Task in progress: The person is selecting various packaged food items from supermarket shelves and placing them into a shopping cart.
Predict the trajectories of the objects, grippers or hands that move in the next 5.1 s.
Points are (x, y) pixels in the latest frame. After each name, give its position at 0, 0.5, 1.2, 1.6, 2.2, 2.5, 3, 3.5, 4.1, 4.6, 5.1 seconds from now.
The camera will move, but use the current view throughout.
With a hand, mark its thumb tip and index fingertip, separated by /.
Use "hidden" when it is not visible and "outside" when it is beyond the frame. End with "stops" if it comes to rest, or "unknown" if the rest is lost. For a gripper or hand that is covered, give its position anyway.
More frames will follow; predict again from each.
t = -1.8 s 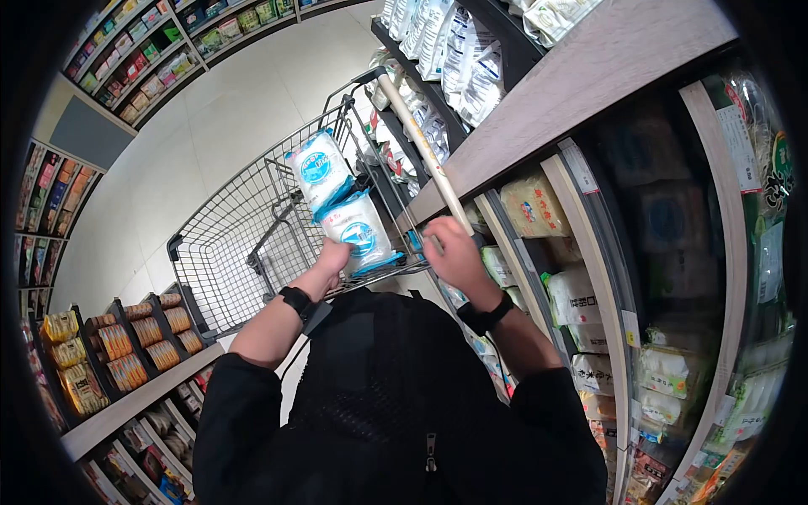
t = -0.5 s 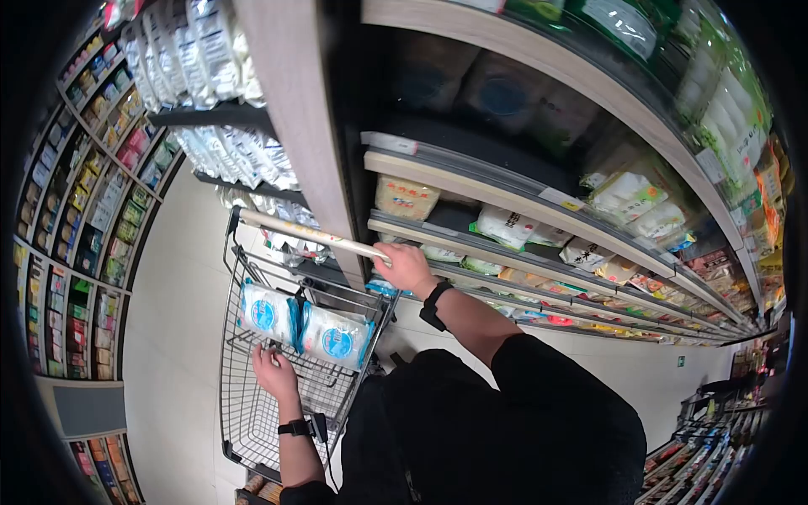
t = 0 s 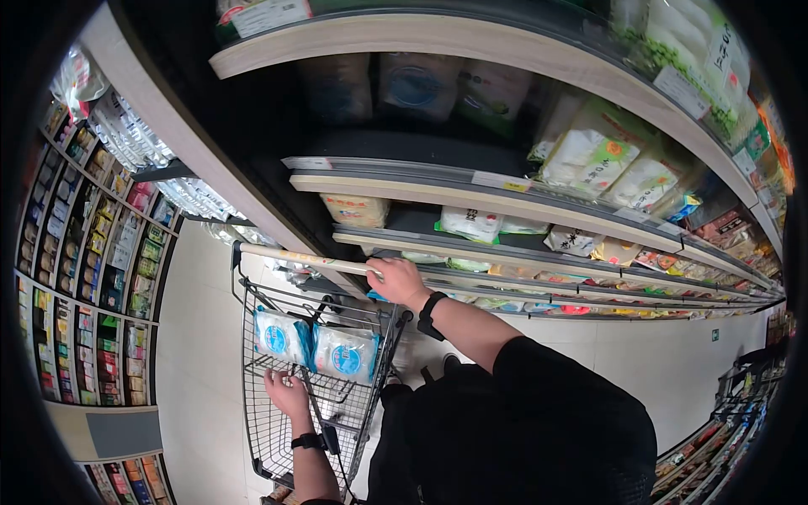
wire shopping cart: (309, 372) (328, 382) (343, 379) (339, 379) (336, 390) (328, 383) (324, 385) (336, 391) stops
yellow rice noodle pack: (355, 210) (355, 210) (355, 210) (355, 210) (359, 220) (356, 218) (359, 218) (362, 254) (363, 365) (346, 379) (303, 357)
left hand: (290, 376)/(287, 373) (311, 386)/(308, 384) (330, 386)/(329, 385) (326, 385)/(323, 383) (330, 388)/(326, 386) (326, 383)/(323, 381) (315, 381)/(311, 379) (347, 326)/(337, 314) (391, 374)/(341, 334) (341, 369)/(325, 354) (339, 365)/(310, 359)
right hand: (371, 269)/(371, 262) (395, 271)/(395, 265) (427, 259)/(428, 260) (398, 236)/(409, 211) (368, 214)/(386, 209) (366, 205)/(376, 203) (371, 211)/(378, 203) (394, 257)/(391, 215) (396, 335)/(384, 289) (352, 339)/(344, 317) (308, 324)/(318, 309)

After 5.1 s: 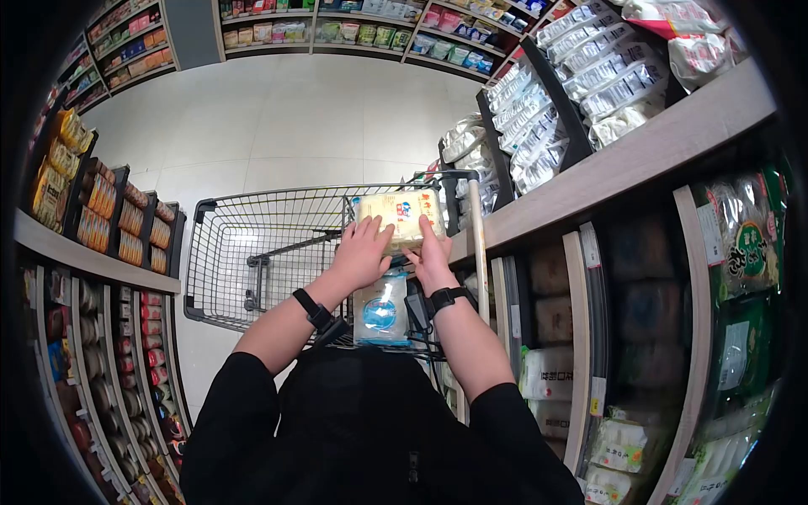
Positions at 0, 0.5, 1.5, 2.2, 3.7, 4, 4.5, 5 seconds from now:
yellow rice noodle pack: (399, 216) (391, 211) (399, 185) (397, 188) (394, 190) (390, 194) (399, 188) (399, 188)
yellow rice noodle pack: (554, 319) (554, 319) (557, 298) (551, 302) (499, 296) (433, 277) (396, 252) (394, 253)
left hand: (387, 254)/(388, 222) (375, 245)/(378, 215) (389, 216)/(393, 180) (381, 222)/(393, 181) (375, 220)/(386, 189) (367, 218)/(374, 198) (377, 254)/(382, 221) (378, 273)/(388, 222)
right hand: (421, 214)/(428, 221) (406, 221)/(412, 225) (547, 304)/(550, 303) (542, 313)/(554, 314) (488, 330)/(534, 320) (449, 299)/(481, 278) (417, 258)/(427, 258) (420, 253)/(421, 258)

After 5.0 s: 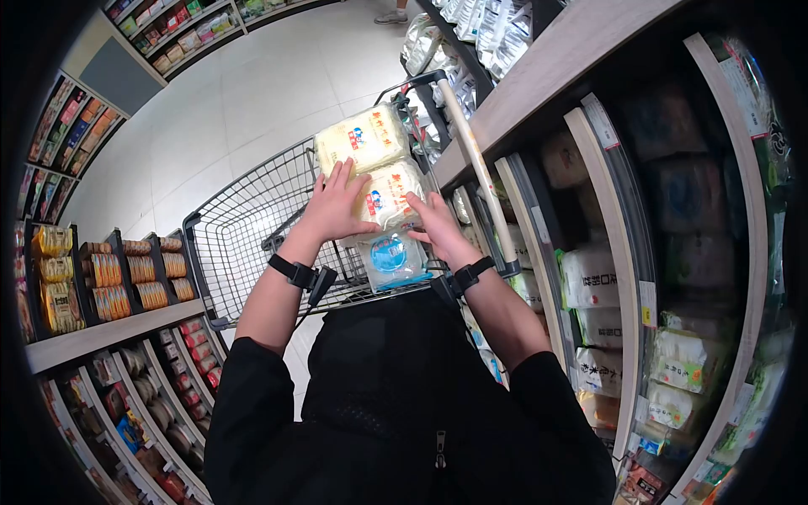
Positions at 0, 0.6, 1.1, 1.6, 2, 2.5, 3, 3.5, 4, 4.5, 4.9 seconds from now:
yellow rice noodle pack: (385, 198) (389, 189) (378, 179) (372, 192) stops
white vermicelli bag with green trim: (590, 278) (590, 278) (590, 278) (587, 264) (582, 265) (573, 276) (517, 236) (417, 261) (415, 269) (406, 259) (412, 258)
left hand: (375, 226)/(366, 170) (380, 216)/(380, 162) (419, 183)/(433, 142) (568, 251)/(578, 229) (567, 250)/(573, 229) (553, 263)/(575, 242) (493, 224)/(498, 197) (429, 235)/(420, 224) (402, 270)/(406, 239) (389, 296)/(400, 243) (384, 295)/(405, 240)
right hand: (409, 190)/(417, 192) (410, 207)/(428, 177) (489, 222)/(493, 216) (582, 280)/(594, 282) (582, 278)/(590, 278) (556, 288)/(582, 285) (508, 268)/(538, 236) (452, 255)/(459, 230) (449, 254)/(452, 245) (440, 247)/(442, 235) (451, 253)/(459, 243)

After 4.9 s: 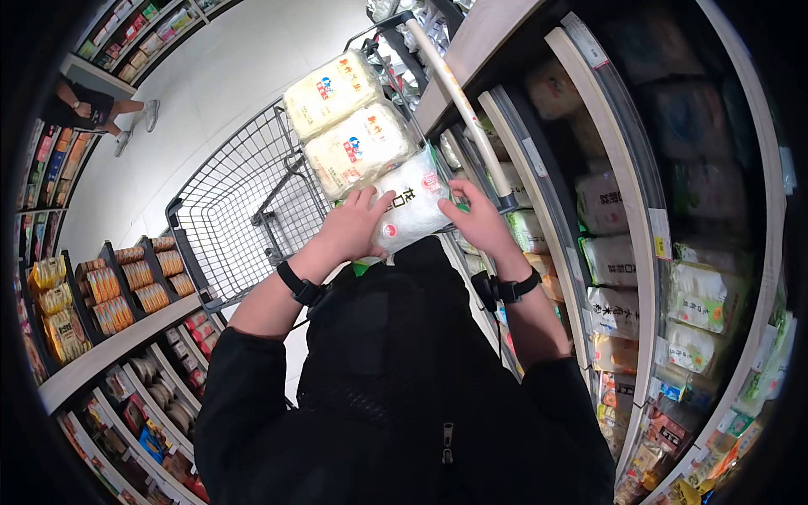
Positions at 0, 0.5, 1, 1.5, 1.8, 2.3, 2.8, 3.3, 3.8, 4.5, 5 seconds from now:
wire shopping cart: (300, 183) (300, 183) (300, 183) (348, 176) (370, 188) (442, 249) stops
white vermicelli bag with green trim: (401, 206) (406, 200) (407, 196) (409, 194) (409, 195) (440, 221) (469, 224) (469, 224) (469, 224) hidden hidden
white vermicelli bag with green trim: (610, 260) (610, 260) (610, 260) (610, 260) (610, 260) (610, 260) (603, 247) (611, 254) (602, 294) (465, 304) (450, 262)
left hand: (379, 251)/(393, 190) (381, 228)/(386, 184) (379, 229)/(383, 182) (371, 223)/(375, 179) (383, 228)/(382, 184) (414, 227)/(419, 189) (592, 233)/(594, 213) (590, 234)/(596, 209) (576, 267)/(602, 244) (451, 294)/(444, 249) (444, 245)/(432, 202)
right hand: (444, 197)/(452, 186) (467, 206)/(468, 201) (463, 215)/(468, 202) (465, 215)/(464, 193) (470, 224)/(465, 207) (535, 235)/(542, 224) (605, 252)/(609, 252) (596, 264)/(604, 259) (588, 292)/(614, 281) (473, 280)/(475, 239) (465, 255)/(464, 243)

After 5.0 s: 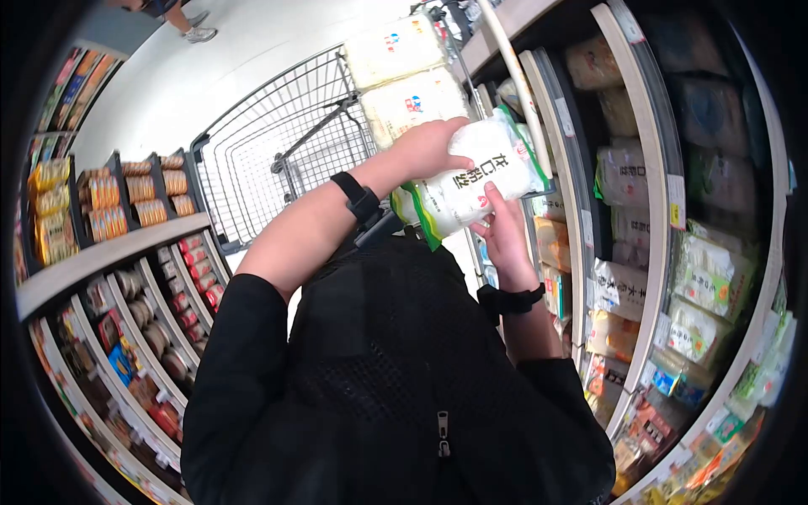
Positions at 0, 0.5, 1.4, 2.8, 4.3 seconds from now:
wire shopping cart: (335, 139) (335, 139) (366, 114) (517, 263) (517, 263)
white vermicelli bag with green trim: (477, 177) (470, 157) (479, 151) (515, 225) (515, 225)
left hand: (471, 167)/(464, 128) (444, 176)/(458, 134) (343, 192)/(343, 188) (505, 271)/(496, 256) (710, 222)/(727, 165)
right hand: (489, 181)/(488, 175) (470, 169)/(474, 173) (448, 149)/(464, 157) (626, 257)/(630, 252) (667, 317)/(683, 330)

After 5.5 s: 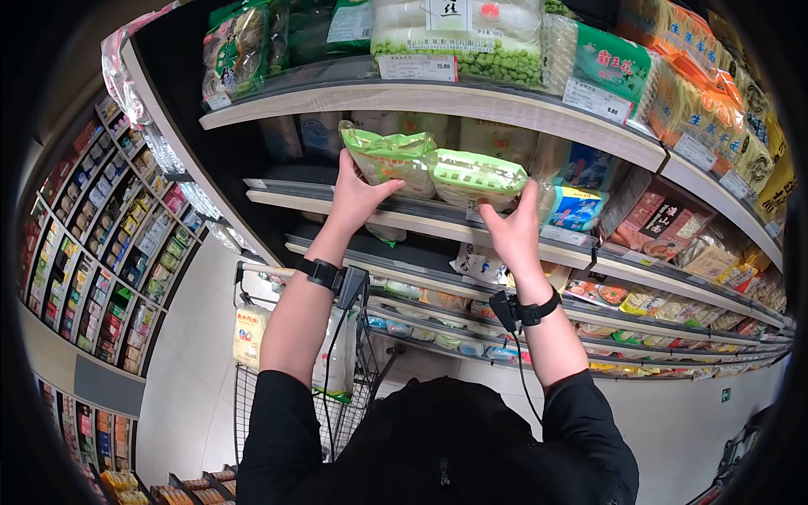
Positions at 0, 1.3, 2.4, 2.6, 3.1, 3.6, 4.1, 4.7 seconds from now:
light green vermicelli bag: (389, 158) (367, 173) (345, 375) (315, 411) (291, 456) (335, 426) hidden hidden
light green vermicelli bag: (477, 177) (508, 196) (358, 347) (326, 387) (297, 435) (352, 436) hidden hidden
left hand: (400, 178)/(368, 144) (391, 194)/(356, 155) (316, 389)/(294, 371) (283, 428)/(276, 406) (281, 471)/(285, 460) (315, 425)/(324, 423) (359, 369)/(359, 368) (352, 396)/(350, 392)
right hand: (485, 199)/(512, 173) (507, 212)/(531, 175) (344, 393)/(344, 350) (308, 426)/(306, 374) (281, 460)/(291, 424) (310, 447)/(314, 433) (364, 421)/(371, 408) (387, 404)/(392, 398)

